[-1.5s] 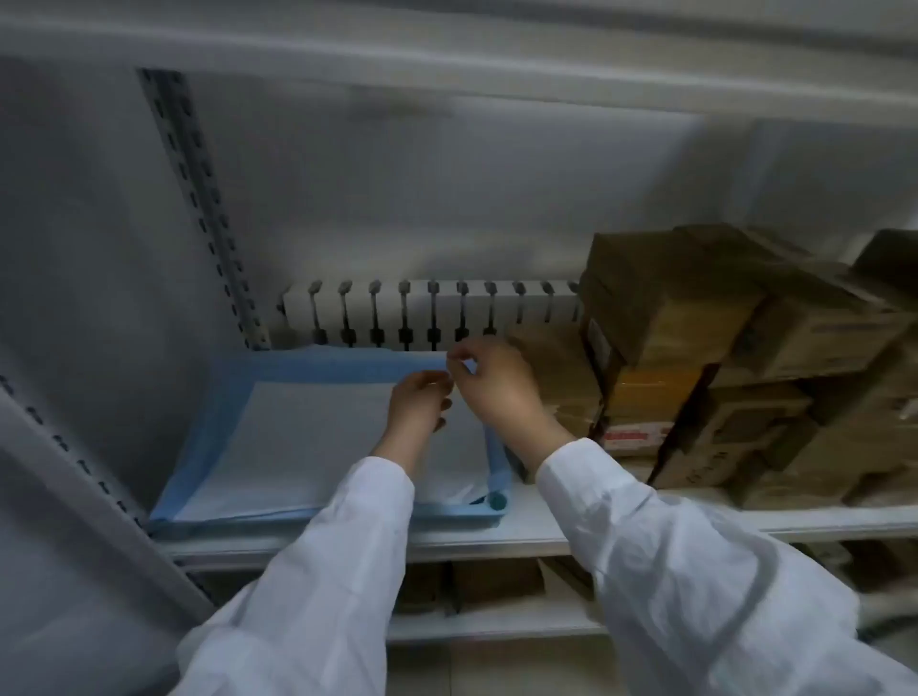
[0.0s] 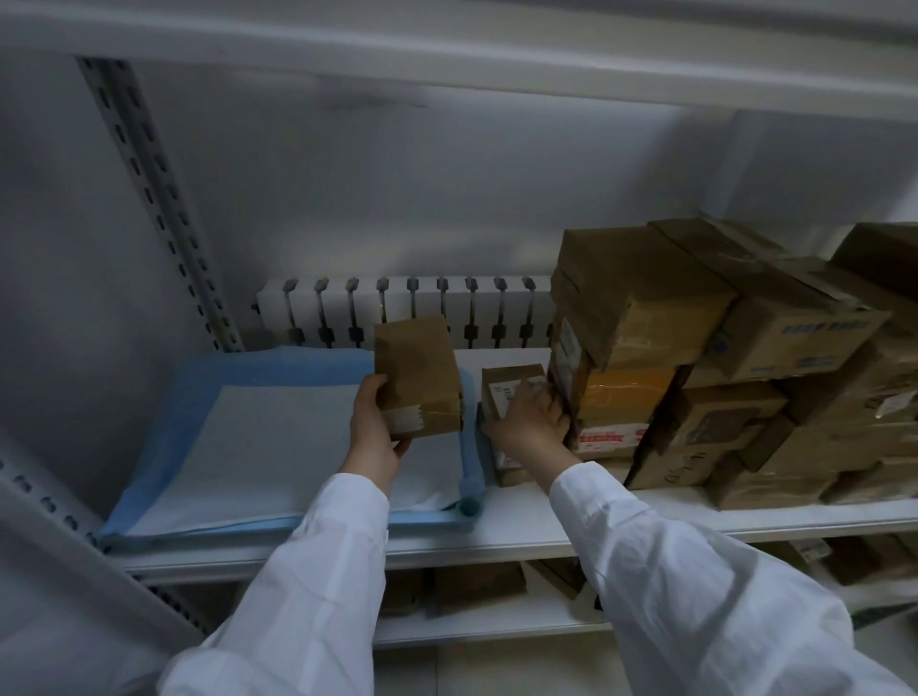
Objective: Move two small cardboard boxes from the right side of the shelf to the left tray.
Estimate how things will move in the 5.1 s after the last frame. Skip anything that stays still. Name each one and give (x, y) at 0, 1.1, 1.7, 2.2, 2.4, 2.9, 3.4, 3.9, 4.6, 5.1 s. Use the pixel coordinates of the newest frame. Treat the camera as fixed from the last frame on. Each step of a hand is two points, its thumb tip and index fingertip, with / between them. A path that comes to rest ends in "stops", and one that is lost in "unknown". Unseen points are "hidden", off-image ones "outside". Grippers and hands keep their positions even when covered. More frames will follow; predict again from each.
small brown box with white and blue shipping label: (417, 375) (375, 371) (303, 357) (273, 390) (238, 410) (228, 400) (207, 385) (218, 402) (221, 398) (209, 403)
small box with red and white tape: (514, 405) (466, 367) (441, 333) (375, 334) (353, 344) (301, 338) (297, 340) (301, 358) (307, 358) (300, 361)
left hand: (383, 375)/(388, 378) (334, 380)/(350, 380) (304, 388)/(358, 381) (234, 400)/(268, 401) (215, 402)/(235, 403) (204, 384)/(219, 401) (259, 423)/(190, 388) (214, 409)/(172, 428) (227, 430)/(197, 425) (216, 420)/(185, 431)
right hand: (485, 417)/(533, 372) (479, 345)/(491, 345) (476, 352)/(423, 339) (416, 331)/(380, 338) (385, 337)/(356, 344) (323, 326)/(311, 334) (317, 328)/(307, 337) (315, 343)/(307, 354) stops

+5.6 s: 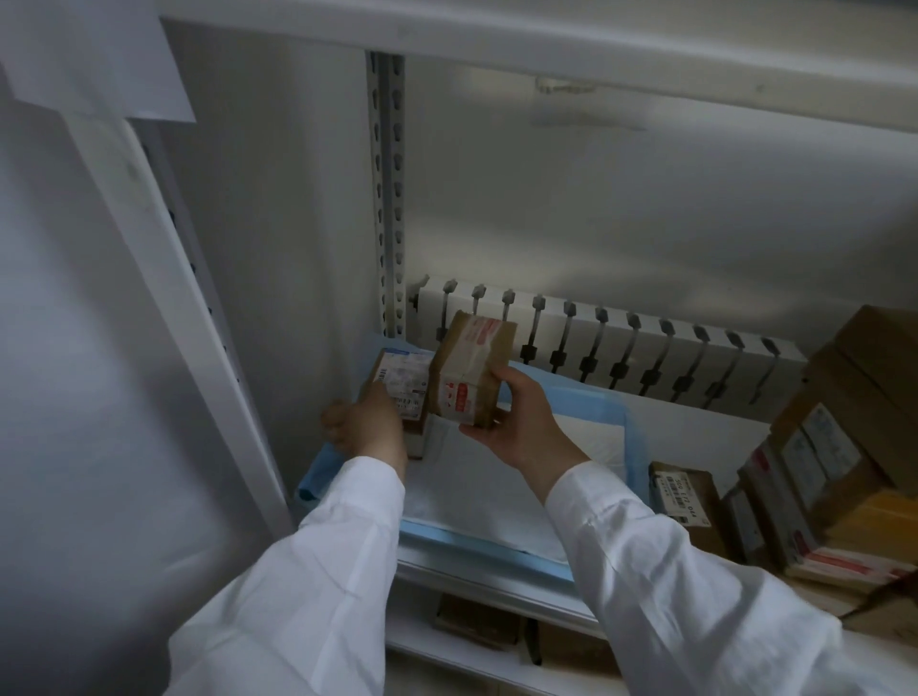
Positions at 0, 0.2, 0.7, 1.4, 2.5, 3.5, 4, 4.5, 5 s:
small brown box with white and blue shipping label: (400, 397) (407, 429) stops
small box with red and white tape: (470, 369) (443, 359) (409, 359) (403, 360) (414, 381) stops
small flat brown box with barcode label: (688, 505) (688, 505) (688, 505) (688, 505) (688, 505) (702, 478) (710, 421) (599, 344) (478, 307)
left hand: (373, 390)/(345, 407) (395, 342)/(418, 355) (357, 342)/(375, 368) (361, 353)/(360, 372) (648, 443)/(660, 442) (705, 463)/(684, 461) (713, 449)/(702, 426) (592, 359)/(577, 344) (474, 305)/(452, 306)
right hand: (484, 369)/(484, 365) (452, 352)/(451, 355) (422, 377)/(424, 348) (429, 382)/(422, 401) (672, 456)/(655, 456) (707, 470)/(694, 474) (708, 435)/(732, 433) (678, 378)/(664, 379) (560, 344)/(542, 346)

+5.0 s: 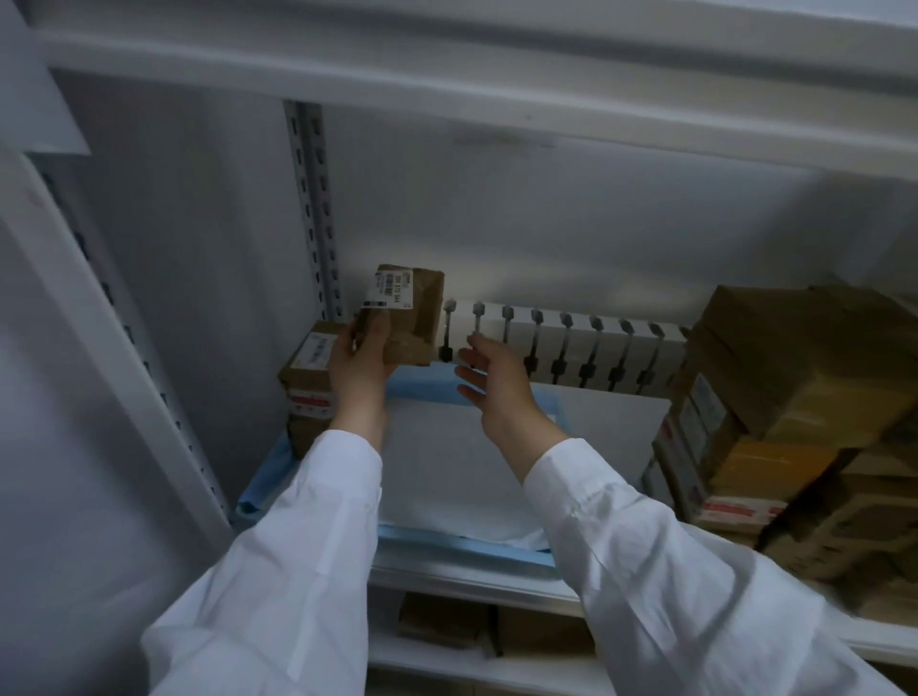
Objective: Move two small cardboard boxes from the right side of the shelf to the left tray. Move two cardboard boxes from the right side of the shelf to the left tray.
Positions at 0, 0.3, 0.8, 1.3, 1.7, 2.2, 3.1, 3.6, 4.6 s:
small flat brown box with barcode label: (402, 313) (363, 304) (338, 333) (326, 336) stops
medium plain brown cardboard box: (793, 364) (793, 364) (793, 364) (793, 364) (793, 364) (741, 362) (720, 299) (756, 307) (590, 361)
cardboard box with orange tape: (753, 452) (753, 452) (753, 452) (753, 452) (753, 452) (753, 452) (753, 452) (745, 449) (492, 378)
left hand: (386, 307)/(374, 313) (334, 302)/(321, 303) (298, 329)/(267, 341) (480, 303)/(497, 294) (686, 341)/(696, 342) (799, 328)/(763, 358) (692, 279)/(717, 289) (763, 402)/(735, 427) (485, 384)/(479, 376)
right hand: (473, 339)/(460, 343) (398, 323)/(384, 323) (356, 339)/(355, 340) (510, 307)/(493, 303) (717, 302)/(702, 289) (842, 305)/(832, 290) (835, 284)/(798, 307) (877, 295)/(835, 308) (633, 357)/(629, 339)

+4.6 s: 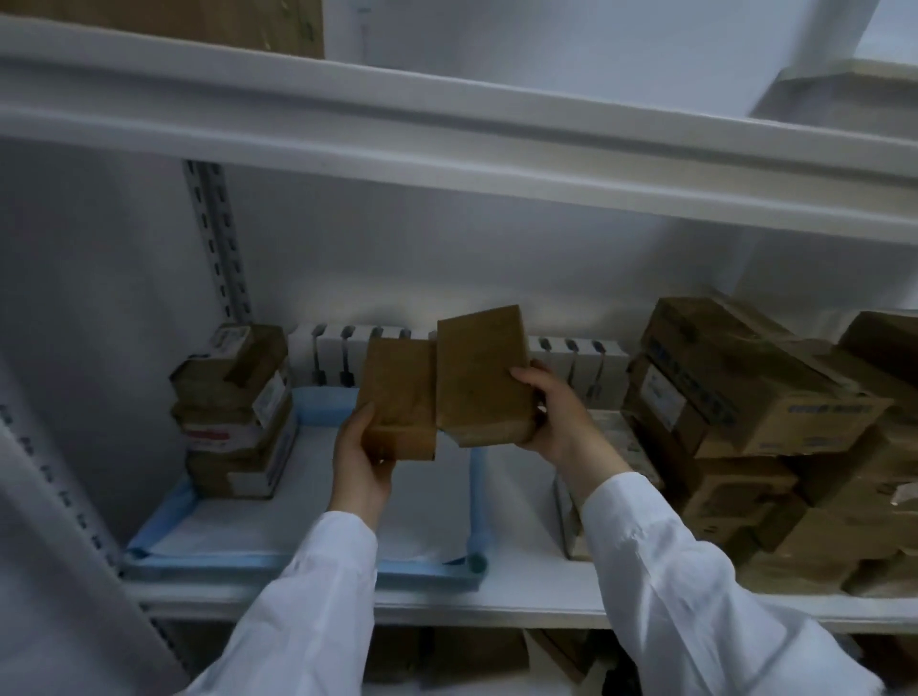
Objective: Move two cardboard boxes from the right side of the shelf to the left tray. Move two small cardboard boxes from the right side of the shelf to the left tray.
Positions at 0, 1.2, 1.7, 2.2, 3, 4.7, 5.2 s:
medium plain brown cardboard box: (485, 376) (395, 429) (331, 450) (319, 454) (320, 476) stops
cardboard box with orange tape: (397, 399) (323, 352) (310, 328) (304, 337) (319, 400) (318, 414) (318, 414)
small box with large shipping label and red-print tape: (620, 448) (620, 448) (620, 448) (620, 448) (620, 448) (620, 448) (599, 466)
left hand: (378, 404)/(378, 397) (268, 358)/(310, 378) (255, 326)/(288, 348) (255, 331)/(278, 358) (287, 376)/(301, 398) (382, 424)/(404, 430) (558, 443)/(562, 457)
right hand: (507, 369)/(509, 353) (406, 417)/(412, 428) (338, 450)/(344, 448) (336, 456)/(336, 453) (329, 402)/(337, 389) (439, 394)/(428, 397) (590, 415)/(611, 407)

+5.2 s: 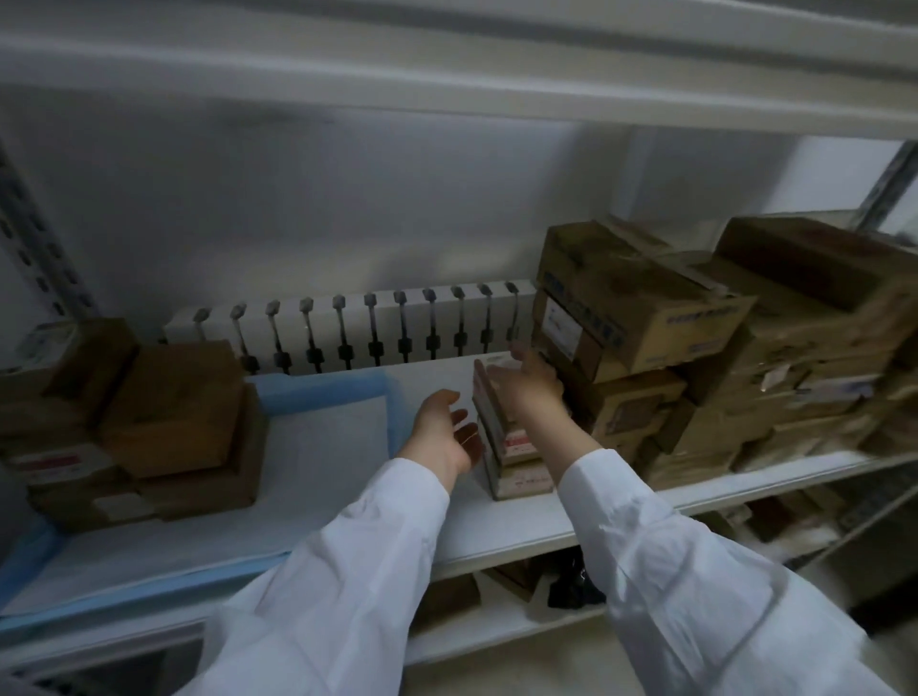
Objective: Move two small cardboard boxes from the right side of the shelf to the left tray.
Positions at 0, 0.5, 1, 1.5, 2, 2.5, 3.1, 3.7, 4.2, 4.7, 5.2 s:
small box with large shipping label and red-print tape: (509, 409) (521, 407) (454, 407) (429, 412) (392, 392) (312, 349) (111, 343) (114, 353) (106, 359) outside outside
small box with barcode label and red-print tape: (518, 474) (518, 474) (514, 446) (493, 437) (472, 387) (421, 348) (303, 314) (257, 315) (201, 260) (115, 268) (97, 280)
left hand: (466, 393)/(475, 406) (518, 396)/(532, 412) (463, 405)/(451, 408) (435, 412)/(430, 412) (396, 408)/(392, 404) (316, 384)/(315, 368) (113, 318)/(119, 350) (77, 336)/(82, 365) (80, 342)/(67, 382) (4, 297)/(28, 275) outside/(17, 278)
right hand: (497, 360)/(518, 347) (507, 368)/(523, 362) (497, 427)/(526, 408) (479, 447)/(532, 414) (475, 398)/(509, 392) (422, 361)/(423, 359) (329, 314)/(311, 328) (274, 306)/(255, 329) (243, 268)/(210, 285) (123, 251)/(109, 278) (111, 259)/(95, 290)

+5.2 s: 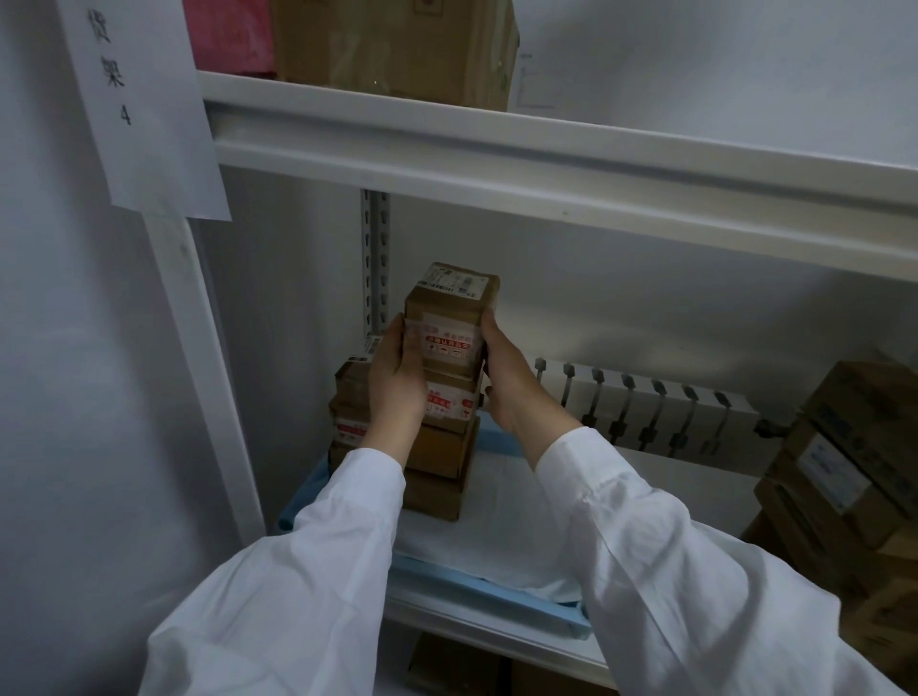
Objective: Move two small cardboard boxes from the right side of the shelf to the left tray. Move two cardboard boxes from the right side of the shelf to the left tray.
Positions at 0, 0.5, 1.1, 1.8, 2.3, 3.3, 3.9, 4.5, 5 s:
small box with barcode label and red-print tape: (450, 317) (449, 318) (404, 281) (376, 320) (388, 333) (381, 335) (381, 335) hidden hidden
larger taped cardboard box with blue print: (868, 426) (868, 426) (868, 426) (868, 426) (868, 426) (868, 426) (868, 426) (901, 453) (860, 392)
left hand: (410, 319)/(416, 307) (407, 325)/(405, 311) (437, 313)/(349, 290) (358, 308)/(332, 335) (367, 309)/(335, 340) (490, 316)/(489, 305) (794, 398)/(809, 392) outside/(906, 467) outside/(901, 420)
right hand: (487, 310)/(454, 325) (495, 316)/(466, 325) (441, 271)/(433, 280) (442, 339)/(465, 322) (443, 348)/(453, 337) (512, 336)/(519, 323) (833, 379)/(812, 363) outside outside

